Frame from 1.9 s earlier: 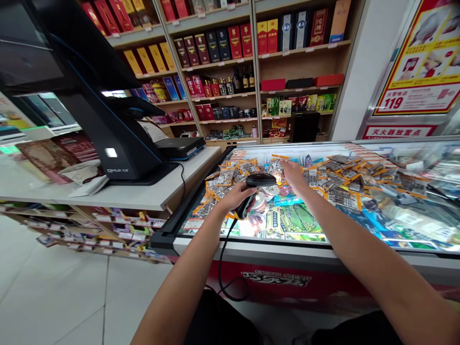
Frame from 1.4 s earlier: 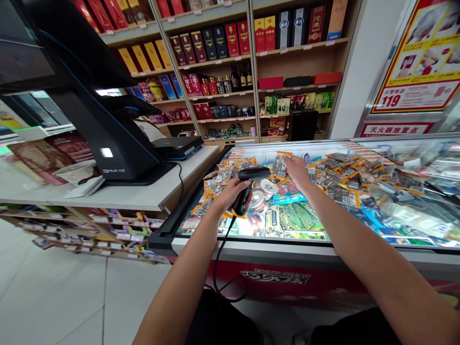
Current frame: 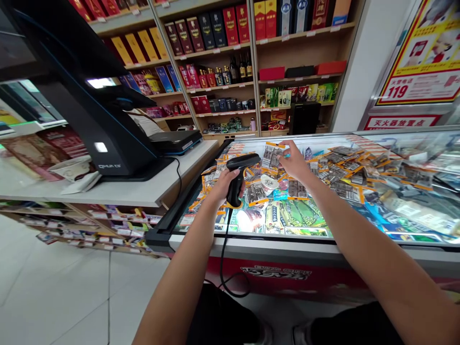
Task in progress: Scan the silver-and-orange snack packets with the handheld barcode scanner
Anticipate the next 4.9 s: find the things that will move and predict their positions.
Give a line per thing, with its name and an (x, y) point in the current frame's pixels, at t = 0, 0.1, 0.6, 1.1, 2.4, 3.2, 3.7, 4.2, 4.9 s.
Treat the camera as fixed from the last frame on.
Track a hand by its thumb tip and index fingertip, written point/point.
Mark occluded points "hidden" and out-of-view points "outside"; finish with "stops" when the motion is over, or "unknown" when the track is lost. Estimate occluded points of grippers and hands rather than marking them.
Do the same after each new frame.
black handheld barcode scanner: (238, 173) (239, 175) (240, 173) (239, 172) (252, 183) (250, 178) (252, 180) (236, 169) (230, 169)
silver-and-orange snack packet: (255, 194) (255, 194) (255, 194) (255, 194) (283, 163) (296, 164) hidden hidden hidden
left hand: (240, 171)/(244, 178) (241, 172)/(245, 179) (243, 173)/(243, 181) (242, 172)/(244, 177) (255, 184)/(251, 192) (253, 179)/(251, 187) (255, 181)/(252, 188) (238, 167)/(240, 173) (231, 164)/(233, 170)
right hand: (279, 157)/(279, 147) (281, 155)/(280, 145) (279, 158)/(276, 148) (283, 156)/(281, 146) (281, 154)/(285, 151) (302, 151)/(309, 136) (266, 175)/(269, 167) (289, 172)/(288, 165) (251, 173)/(258, 170)

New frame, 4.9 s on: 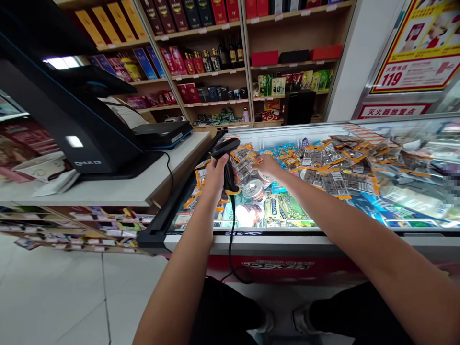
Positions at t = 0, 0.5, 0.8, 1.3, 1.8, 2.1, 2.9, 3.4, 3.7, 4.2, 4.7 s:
black handheld barcode scanner: (226, 161) (253, 176) (254, 176) (251, 174) (221, 160) (224, 160) (244, 169) (251, 176) (247, 170) (243, 167) (240, 166)
silver-and-orange snack packet: (249, 164) (282, 149) (279, 151) (283, 151) hidden hidden hidden hidden hidden hidden hidden
silver-and-orange snack packet: hidden hidden hidden hidden hidden (245, 185) (276, 150) (276, 149) (284, 150) (297, 160) hidden
left hand: (227, 156)/(229, 162) (256, 178)/(251, 185) (258, 179)/(253, 187) (256, 176)/(250, 185) (218, 151)/(227, 160) (223, 153)/(229, 162) (247, 169)/(245, 176) (255, 176)/(249, 186) (250, 171)/(248, 179) (247, 166)/(244, 175) (243, 163)/(243, 173)
right hand: (248, 165)/(255, 163) (290, 139)/(292, 141) (286, 141)/(288, 141) (289, 140)/(290, 141) (268, 157)/(266, 155) (239, 198)/(242, 175) (278, 146)/(284, 140) (279, 144)/(284, 138) (286, 140)/(289, 134) (304, 145)/(313, 129) (253, 181)/(259, 166)

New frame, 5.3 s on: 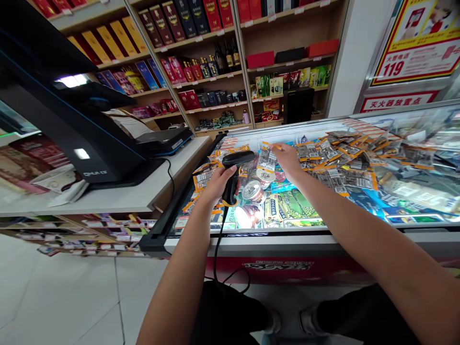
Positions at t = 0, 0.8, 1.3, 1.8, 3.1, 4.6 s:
black handheld barcode scanner: (234, 170) (246, 180) (240, 172) (222, 164) (241, 174) (203, 162)
silver-and-orange snack packet: (267, 158) (276, 154) (286, 158) hidden hidden hidden
silver-and-orange snack packet: hidden hidden hidden (240, 180) (273, 154) hidden
left hand: (238, 167)/(237, 177) (250, 183)/(244, 192) (244, 173)/(241, 180) (222, 158)/(225, 166) (246, 177)/(243, 184) (192, 155)/(211, 162)
right hand: (272, 145)/(270, 149) (279, 140)/(278, 144) (283, 143)/(285, 146) (239, 188)/(239, 173) (272, 146)/(274, 143) (256, 173)/(265, 161)

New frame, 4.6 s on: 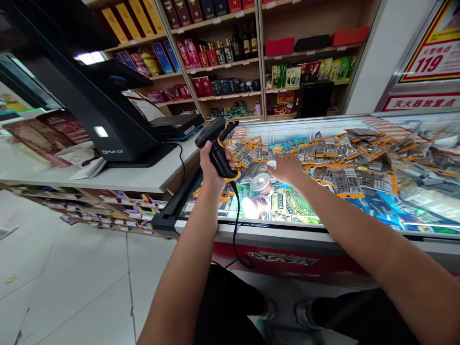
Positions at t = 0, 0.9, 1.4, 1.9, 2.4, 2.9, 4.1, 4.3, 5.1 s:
black handheld barcode scanner: (216, 147) (219, 146) (220, 149) (244, 157) (260, 168) (259, 167) (230, 150) (231, 150) (256, 164)
silver-and-orange snack packet: hidden hidden (258, 152) (276, 145) (285, 142) (286, 142) hidden hidden hidden
silver-and-orange snack packet: hidden hidden hidden hidden hidden hidden (249, 162) (252, 162) (275, 139)
left hand: (206, 139)/(225, 148) (211, 140)/(227, 148) (214, 143)/(229, 150) (246, 153)/(248, 161) (265, 169)/(261, 179) (264, 169)/(259, 179) (231, 144)/(232, 152) (232, 144)/(232, 153) (262, 169)/(256, 177)
right hand: (266, 165)/(276, 153) (287, 157)/(298, 149) (256, 152)/(267, 146) (274, 139)/(275, 136) (283, 137)/(287, 136) (282, 139)/(289, 137) (248, 169)/(250, 157) (252, 167)/(255, 164) (278, 140)/(279, 135)

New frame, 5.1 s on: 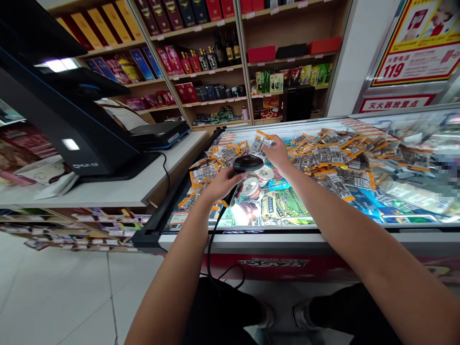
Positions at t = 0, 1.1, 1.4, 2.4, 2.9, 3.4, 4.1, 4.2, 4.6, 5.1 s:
black handheld barcode scanner: (242, 172) (205, 159) (200, 157) (242, 176) (228, 164) (227, 163) (209, 162) (207, 161) (205, 162) (212, 161)
silver-and-orange snack packet: hidden hidden (220, 186) (267, 152) (273, 157) hidden hidden hidden hidden hidden
left hand: (248, 176)/(243, 184) (207, 153)/(210, 160) (199, 151)/(204, 158) (248, 176)/(242, 188) (232, 162)/(231, 170) (232, 161)/(230, 170) (209, 153)/(212, 162) (206, 153)/(210, 161) (207, 154)/(210, 162) (215, 155)/(217, 164)
right hand: (263, 145)/(265, 141) (223, 193)/(218, 182) (221, 200)/(220, 181) (265, 145)/(266, 140) (272, 146)/(283, 132) (261, 165)/(265, 160) (281, 154)/(287, 148) (269, 155)/(273, 147) (224, 153)/(235, 150) (235, 149)/(239, 143)

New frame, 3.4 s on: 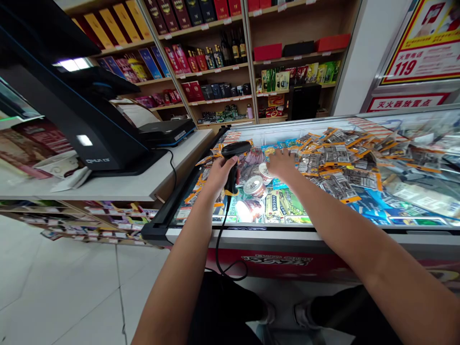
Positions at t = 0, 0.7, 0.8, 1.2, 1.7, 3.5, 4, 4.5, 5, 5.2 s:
black handheld barcode scanner: (233, 160) (215, 158) (213, 158) (211, 158) (218, 157) (214, 158) (214, 157) (218, 157) (242, 163) (242, 163)
silver-and-orange snack packet: hidden hidden hidden hidden hidden hidden (238, 154) (240, 147) (267, 155) (268, 155)
left hand: (238, 158)/(235, 167) (215, 150)/(218, 158) (213, 150)/(215, 158) (213, 150)/(216, 159) (221, 152)/(223, 160) (215, 151)/(217, 157) (217, 151)/(220, 158) (221, 152)/(223, 159) (248, 166)/(245, 175) (248, 166)/(245, 176)
right hand: (266, 163)/(270, 158) (286, 152)/(292, 146) (274, 153)/(278, 145) (229, 151)/(240, 148) (241, 147)/(244, 141) (247, 153)/(250, 152) (237, 156)/(249, 154) (250, 150)/(254, 150) (273, 142)/(273, 145) (274, 142)/(273, 145)

